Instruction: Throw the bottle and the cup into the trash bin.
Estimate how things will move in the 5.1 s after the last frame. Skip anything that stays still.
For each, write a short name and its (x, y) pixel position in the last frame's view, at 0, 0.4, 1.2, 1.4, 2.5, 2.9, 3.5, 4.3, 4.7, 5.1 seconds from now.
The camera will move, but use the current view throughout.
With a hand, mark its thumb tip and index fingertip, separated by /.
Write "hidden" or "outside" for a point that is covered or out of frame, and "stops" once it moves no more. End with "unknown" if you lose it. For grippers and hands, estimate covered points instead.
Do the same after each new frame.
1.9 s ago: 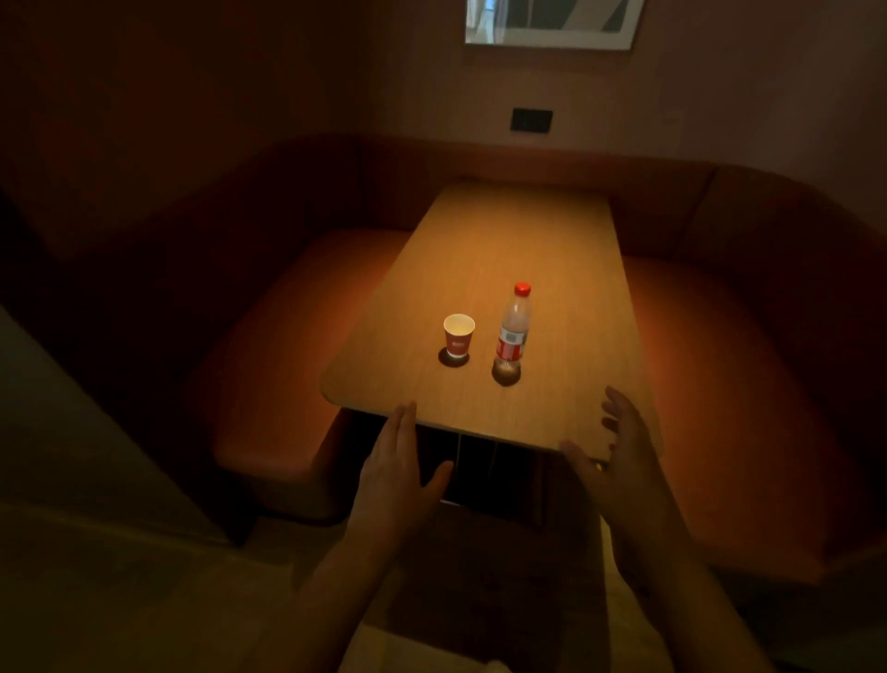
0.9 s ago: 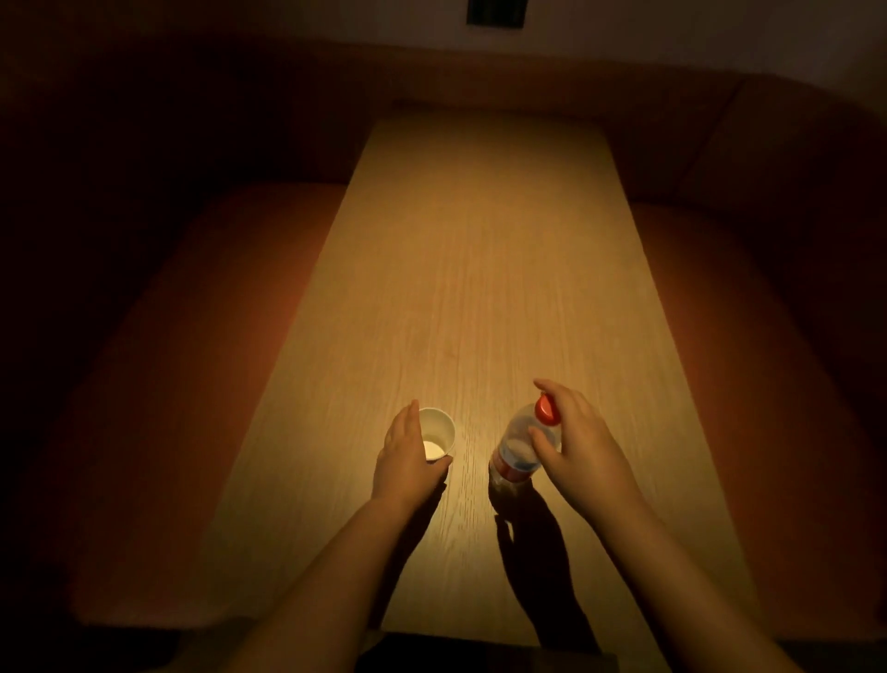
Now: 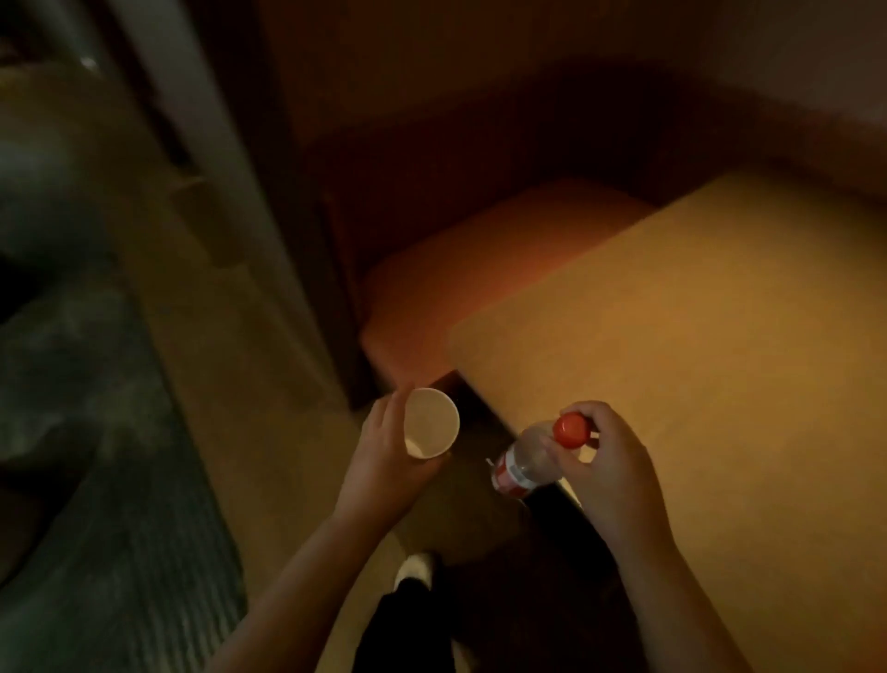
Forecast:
red paper cup: (430, 423) (26, 617) hidden hidden hidden hidden hidden hidden hidden hidden
plastic bottle with red cap: (535, 457) (226, 558) hidden hidden hidden hidden hidden hidden hidden hidden
left hand: (454, 454)/(416, 379) (28, 669)/outside unknown
right hand: (538, 444)/(557, 416) (151, 587)/(162, 538) unknown

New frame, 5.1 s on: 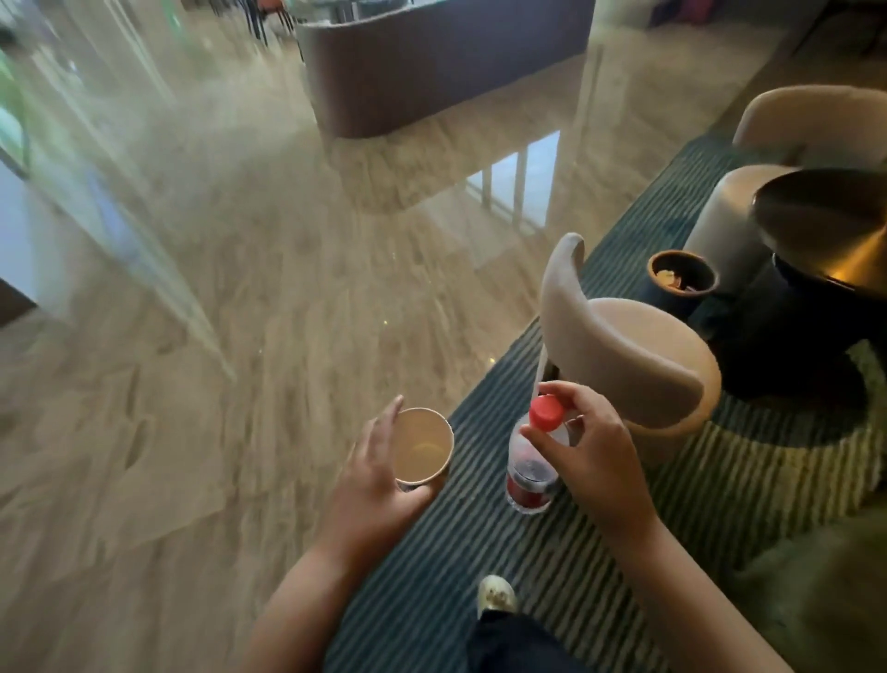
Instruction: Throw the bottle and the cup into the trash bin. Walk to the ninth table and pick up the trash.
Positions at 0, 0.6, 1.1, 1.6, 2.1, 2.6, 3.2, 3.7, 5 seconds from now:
red paper cup: (420, 447) (415, 247) (509, 189) (605, 188) (667, 213) (686, 235) (686, 235) hidden hidden
plastic bottle with red cap: (536, 457) (456, 179) (555, 127) (638, 120) (695, 119) (717, 121) hidden hidden hidden
left hand: (450, 478)/(406, 392) (406, 179)/(389, 144) (517, 108)/(515, 83) (616, 91)/(626, 84) (682, 118)/(697, 109) (717, 125)/(735, 113) outside outside outside
right hand: (520, 426)/(537, 387) (454, 164)/(463, 145) (558, 118)/(568, 107) (645, 122)/(660, 116) (699, 128)/(711, 124) (742, 119)/(753, 119) outside outside outside

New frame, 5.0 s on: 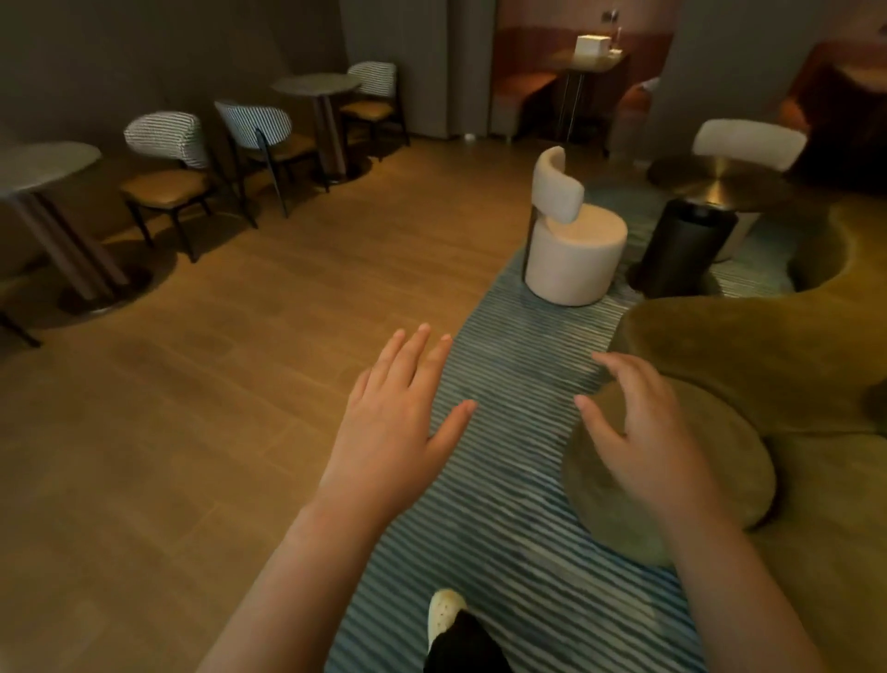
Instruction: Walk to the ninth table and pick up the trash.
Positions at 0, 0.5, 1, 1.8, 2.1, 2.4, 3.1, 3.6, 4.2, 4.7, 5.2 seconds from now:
left hand: (473, 400)/(449, 325) (377, 182)/(370, 157) (395, 124)/(396, 114) (457, 76)/(456, 68) (504, 56)/(507, 49) (552, 41)/(557, 32) (609, 32)/(617, 25) (661, 29)/(669, 22) (728, 17)/(735, 13) (814, 10)/(824, 5) (859, 19)/(865, 13)
right hand: (576, 391)/(585, 345) (433, 174)/(441, 158) (431, 132)/(441, 123) (485, 86)/(493, 81) (523, 69)/(533, 61) (570, 53)/(581, 46) (619, 39)/(631, 35) (678, 37)/(689, 34) (740, 23)/(754, 16) (823, 17)/(837, 11) (872, 22)/(886, 16)

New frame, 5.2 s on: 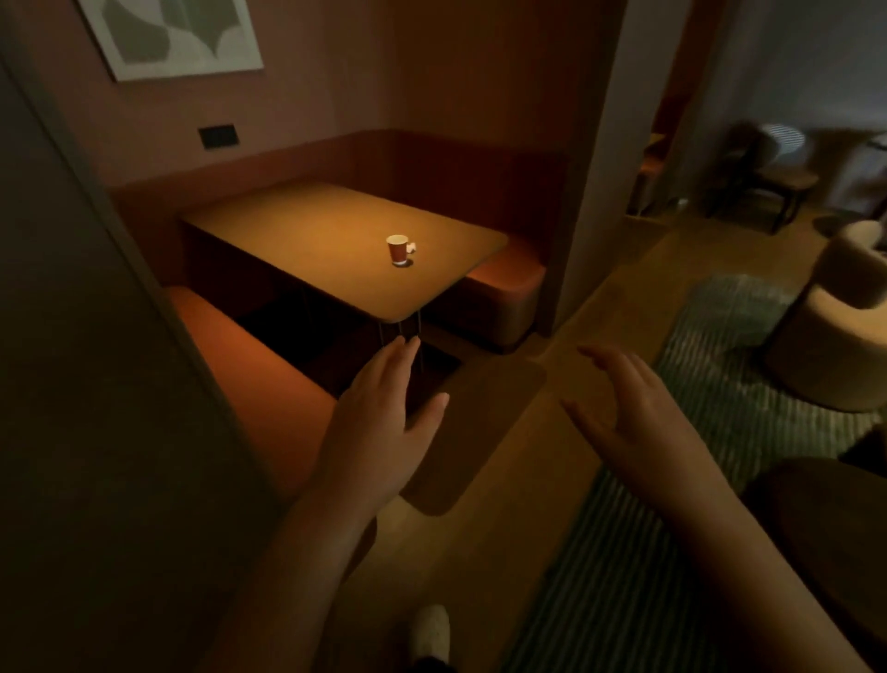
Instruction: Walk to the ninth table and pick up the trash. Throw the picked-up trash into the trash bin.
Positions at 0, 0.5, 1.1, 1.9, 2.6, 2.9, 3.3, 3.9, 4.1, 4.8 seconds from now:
red paper cup: (398, 250) (398, 250) (398, 250) (400, 245) (422, 197) (499, 140) (629, 118) (648, 115) (658, 117) (691, 111)
crumpled white tissue: (410, 248) (410, 248) (410, 248) (408, 248) (451, 196) (529, 146) (672, 128) (696, 122) (696, 120) (733, 109)
left hand: (446, 391)/(418, 327) (411, 254)/(390, 233) (419, 224)/(397, 211) (407, 245)/(390, 228) (429, 198)/(415, 182) (505, 147)/(497, 124) (627, 122)/(637, 96) (649, 118)/(658, 94) (658, 120)/(666, 96) (699, 112)/(689, 97)
right hand: (559, 400)/(574, 340) (493, 255)/(500, 234) (452, 219)/(448, 206) (409, 250)/(401, 245) (444, 196)/(447, 197) (521, 147)/(526, 146) (657, 125)/(666, 123) (683, 118)/(693, 112) (682, 118)/(695, 108) (722, 111)/(731, 102)

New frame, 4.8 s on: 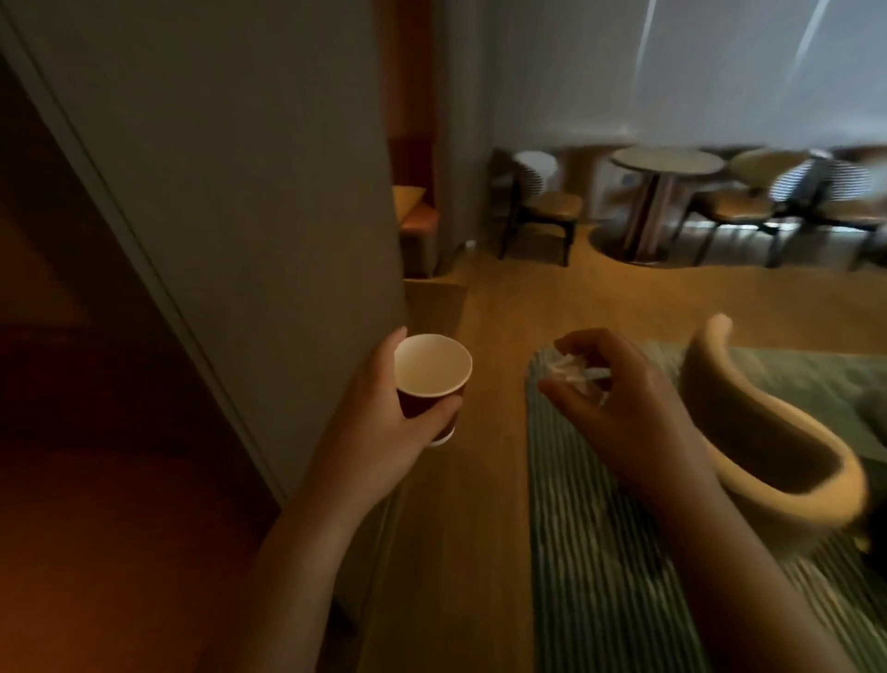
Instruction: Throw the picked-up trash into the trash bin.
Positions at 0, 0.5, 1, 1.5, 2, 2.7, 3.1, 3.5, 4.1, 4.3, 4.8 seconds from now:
red paper cup: (431, 382) (458, 236) (514, 181) (502, 159) (583, 133) (700, 116) (772, 94) (850, 94) outside outside outside
crumpled white tissue: (574, 375) (532, 205) (580, 157) (552, 138) (614, 117) (722, 99) (786, 92) (863, 99) outside outside outside
left hand: (460, 396)/(405, 319) (475, 238)/(435, 208) (525, 183)/(499, 165) (510, 162)/(488, 148) (590, 138)/(579, 123) (703, 122)/(702, 109) (772, 101)/(777, 87) (849, 102)/(858, 88) outside outside outside
right hand: (538, 383)/(552, 338) (514, 235)/(517, 216) (566, 185)/(569, 175) (540, 160)/(541, 150) (610, 138)/(614, 132) (721, 117)/(727, 111) (786, 108)/(795, 100) (861, 115)/(872, 107) outside outside outside

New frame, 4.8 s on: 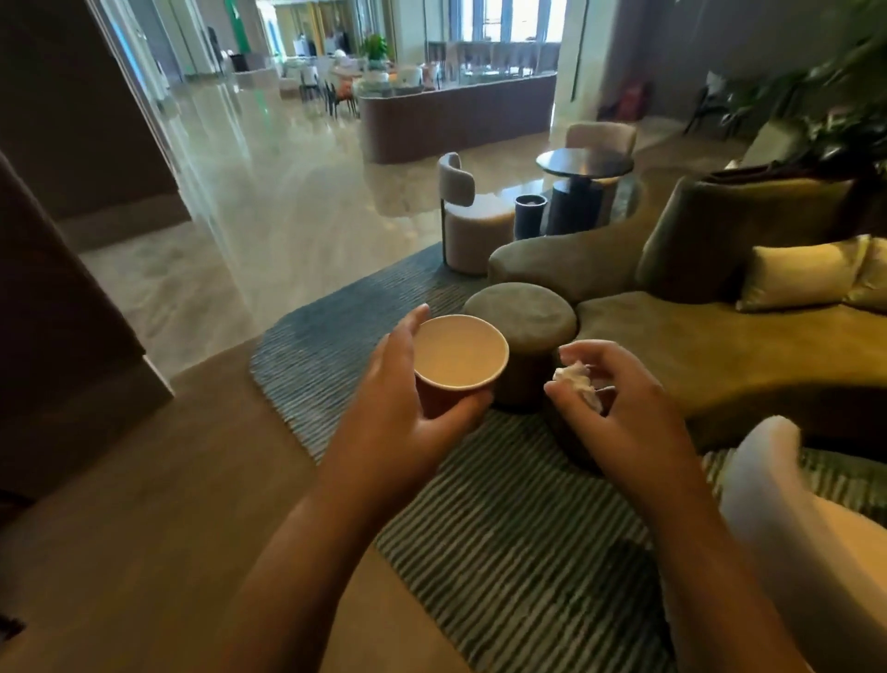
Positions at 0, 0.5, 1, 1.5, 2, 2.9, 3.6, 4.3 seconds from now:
red paper cup: (459, 362) (388, 173) (380, 133) (370, 113) (365, 97) (400, 87) (453, 87) (502, 111)
crumpled white tissue: (579, 384) (483, 201) (439, 151) (408, 127) (396, 102) (422, 93) (470, 100) (506, 123)
left hand: (499, 406)/(437, 296) (397, 186)/(385, 145) (383, 140)/(382, 118) (374, 117)/(370, 105) (368, 101)/(363, 90) (402, 91)/(400, 82) (452, 90)/(456, 84) (499, 112)/(509, 109)
right hand: (545, 383)/(556, 347) (469, 205)/(477, 185) (430, 150)/(439, 143) (401, 130)/(405, 122) (391, 105)/(394, 97) (419, 94)/(423, 90) (467, 102)/(472, 97) (504, 123)/(508, 122)

